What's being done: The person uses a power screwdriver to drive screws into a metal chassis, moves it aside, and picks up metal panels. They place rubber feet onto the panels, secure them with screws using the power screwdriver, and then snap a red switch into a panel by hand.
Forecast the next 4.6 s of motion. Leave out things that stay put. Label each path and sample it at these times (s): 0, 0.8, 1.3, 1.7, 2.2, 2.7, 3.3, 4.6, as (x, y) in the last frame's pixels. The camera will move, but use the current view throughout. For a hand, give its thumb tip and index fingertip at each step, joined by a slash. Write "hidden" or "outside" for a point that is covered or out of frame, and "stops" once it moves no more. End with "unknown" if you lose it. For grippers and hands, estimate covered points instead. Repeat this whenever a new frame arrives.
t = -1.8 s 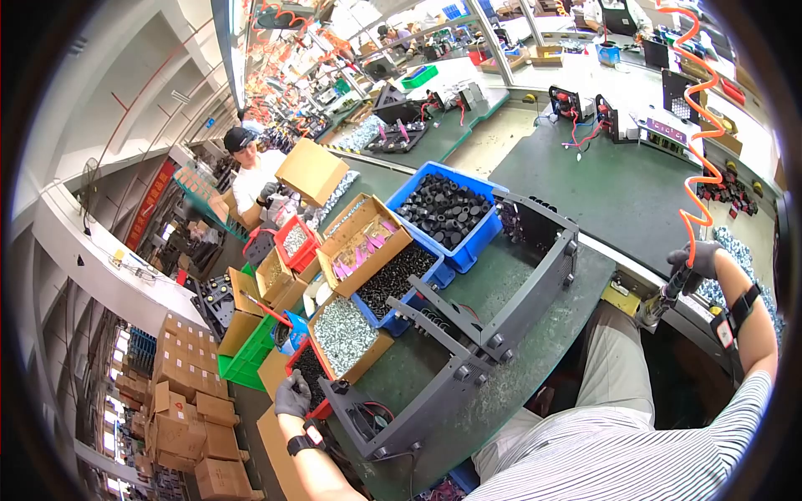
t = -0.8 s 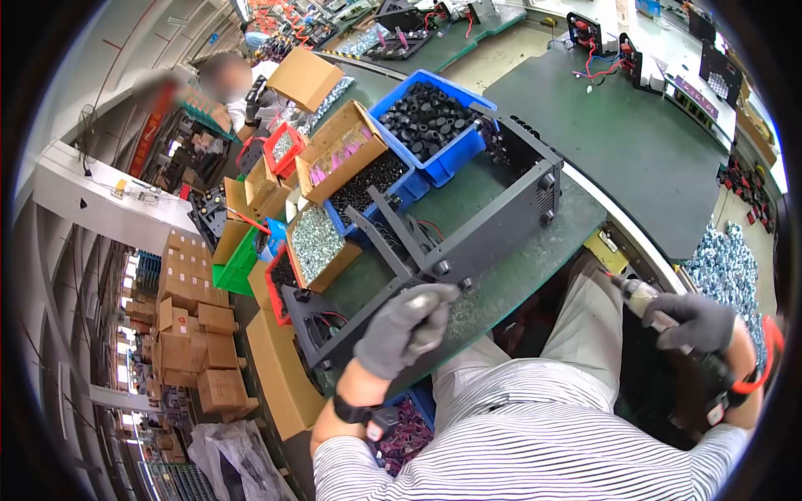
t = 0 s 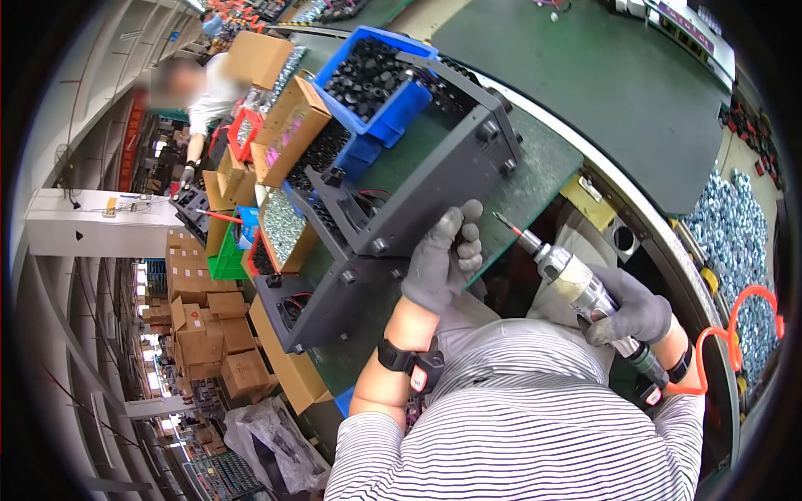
pneumatic power screwdriver: (589, 298) (592, 295) (611, 232) (601, 223) (608, 228) (585, 281) (558, 298) (596, 222)
dark gray metal chassis: (432, 182) (432, 182) (432, 182) (429, 161) (424, 164) (431, 186) (431, 186) (453, 173)
left hand: (451, 209)/(475, 207) (487, 195)/(510, 197) (457, 124)/(451, 127) (467, 112)/(446, 136) (466, 118)/(456, 131) (466, 222)/(486, 216) (457, 210)/(481, 215) (477, 166)/(450, 160)
right hand: (592, 343)/(564, 289) (593, 349)/(566, 291) (607, 270)/(590, 223) (597, 252)/(574, 207) (591, 259)/(573, 203) (579, 333)/(565, 258) (550, 342)/(534, 280) (587, 249)/(574, 197)

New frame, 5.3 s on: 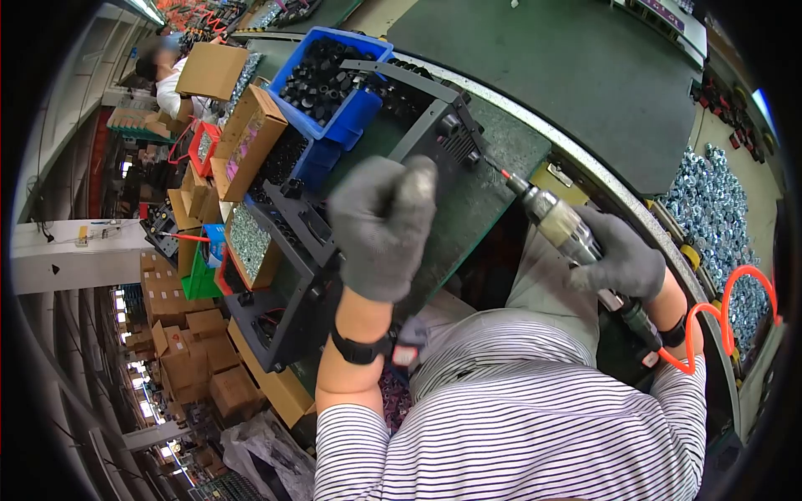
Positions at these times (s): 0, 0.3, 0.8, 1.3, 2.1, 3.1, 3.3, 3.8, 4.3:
pneumatic power screwdriver: (579, 244) (570, 270) (536, 288) (547, 288) (575, 230) (568, 225) (563, 267) (481, 338) (440, 359)
dark gray metal chassis: (414, 144) (414, 144) (414, 144) (414, 144) (414, 144) (417, 175) (408, 176) stops
left hand: (428, 175)/(421, 190) (445, 206)/(464, 198) (421, 209)/(441, 195) (432, 212)/(450, 198) (433, 184)/(405, 157) (413, 187)/(403, 173) (385, 231)/(398, 222) (380, 282)/(398, 270) (361, 302)/(373, 287)
right hand: (568, 286)/(558, 230) (562, 316)/(546, 240) (526, 341)/(512, 267) (541, 340)/(520, 270) (563, 255)/(555, 217) (555, 245)/(548, 206) (552, 299)/(540, 247) (481, 386)/(464, 326) (439, 404)/(432, 340)

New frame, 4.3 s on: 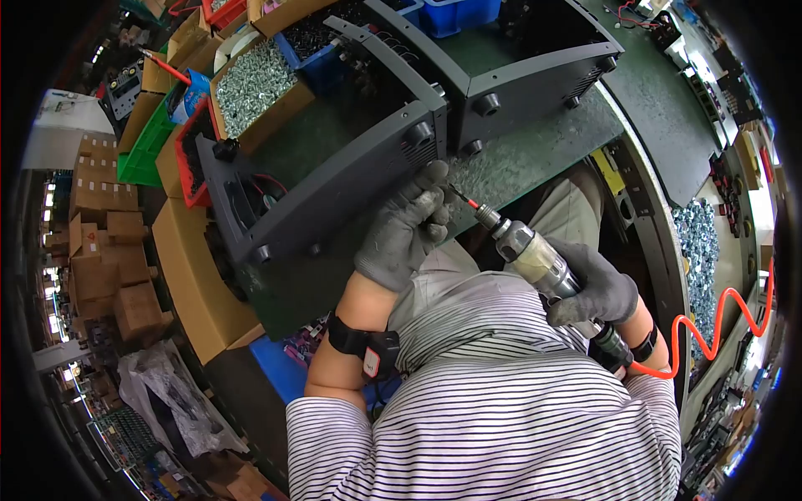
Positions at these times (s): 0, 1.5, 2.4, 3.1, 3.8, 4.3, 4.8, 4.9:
pneumatic power screwdriver: (549, 273) (543, 244) (560, 267) (540, 272) (543, 284) (545, 284) (534, 246) (532, 243)
left hand: (429, 187)/(445, 175) (399, 104)/(355, 133) (438, 214)/(464, 210) (411, 193)/(436, 183) (412, 185)/(447, 184) (447, 211)/(464, 219) (408, 166)/(385, 151) (393, 172)/(383, 156)
right hand: (552, 328)/(523, 253) (551, 299)/(516, 233) (565, 327)/(535, 253) (546, 325)/(514, 257) (546, 336)/(514, 269) (551, 334)/(517, 268) (529, 271)/(501, 225) (531, 272)/(499, 228)

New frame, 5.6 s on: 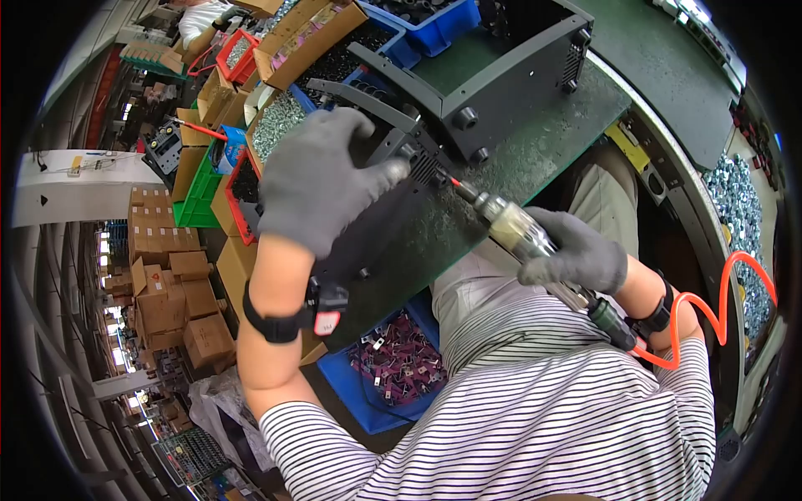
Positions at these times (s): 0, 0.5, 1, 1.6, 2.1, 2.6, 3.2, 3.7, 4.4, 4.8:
pneumatic power screwdriver: (533, 244) (546, 259) (535, 261) (548, 261) (538, 238) (537, 242) (531, 237) (537, 248) (532, 245) (563, 239)
dark gray metal chassis: (370, 213) (356, 215) (356, 215) (356, 215) (372, 214) (384, 228) (379, 231) (380, 231) (379, 231) (382, 223)
left hand: (385, 146)/(352, 130) (429, 194)/(454, 192) (418, 195)/(447, 194) (451, 220)/(471, 224) (391, 204)/(384, 191) (398, 219)/(397, 212) (393, 229)/(392, 217) (393, 236)/(392, 222) (398, 237)/(398, 218) (221, 166)/(242, 172)
right hand: (523, 282)/(505, 238) (551, 312)/(527, 253) (542, 316)/(516, 251) (556, 313)/(524, 261) (526, 261)/(513, 229) (527, 273)/(518, 238) (527, 263)/(510, 230) (529, 277)/(513, 236) (525, 277)/(511, 236) (566, 268)/(547, 233)

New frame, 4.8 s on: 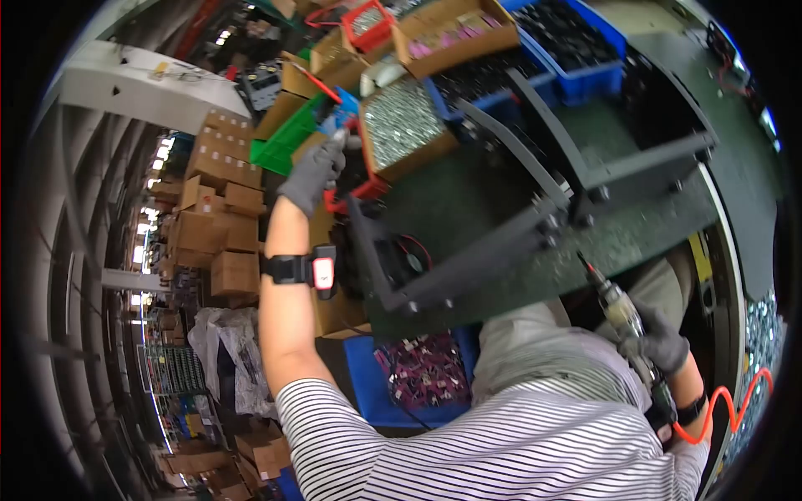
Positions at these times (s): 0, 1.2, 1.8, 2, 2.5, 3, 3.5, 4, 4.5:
pneumatic power screwdriver: (627, 323) (721, 318) (728, 300) stops
dark gray metal chassis: (633, 163) (633, 163) (635, 173) (697, 185) hidden hidden hidden (763, 149) (664, 12)
dark gray metal chassis: (470, 257) (470, 257) (470, 257) (472, 233) (553, 117) (639, 68) (714, 62) outside outside
left hand: (342, 131)/(357, 144) (355, 177)/(374, 168) (372, 170)/(394, 166) (353, 166)/(378, 163) (499, 71)/(476, 54) unknown
right hand: (621, 350)/(615, 311) (713, 301)/(716, 319) (708, 215)/(709, 181) (759, 214)/(763, 193) unknown

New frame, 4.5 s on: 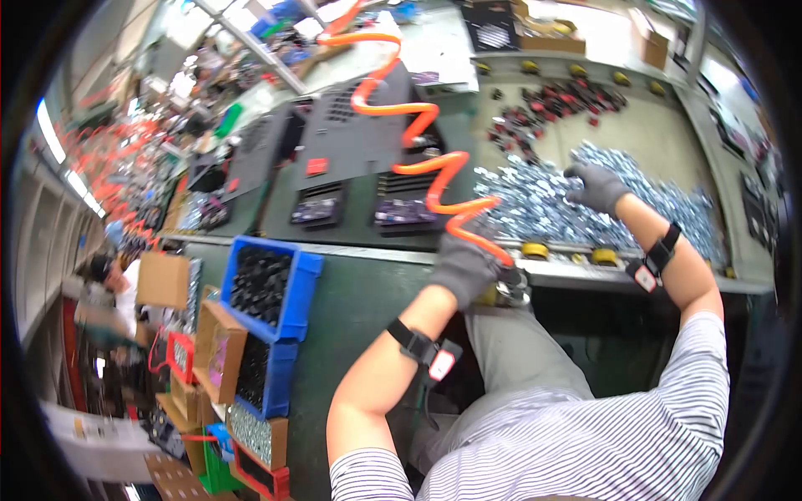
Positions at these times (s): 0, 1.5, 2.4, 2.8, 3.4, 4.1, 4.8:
red rocker switches: hidden (528, 136) (422, 262) (369, 330) (367, 329) (367, 333) (342, 392)
gray-green conveyor pallet: (746, 188) (746, 188) (746, 188) (720, 167) (733, 193) (647, 195) (470, 177)
left hand: (503, 257)/(502, 227) (400, 255)/(395, 243) (442, 254)/(443, 253) (383, 322)/(369, 317) (383, 322)/(372, 319) (383, 327)/(372, 323) (361, 383)/(347, 376)
right hand: (571, 198)/(572, 176) (523, 144)/(539, 137) (495, 237)/(497, 200) (723, 215)/(735, 196) (707, 222)/(707, 222) (637, 200)/(636, 184) (567, 216)/(566, 191)

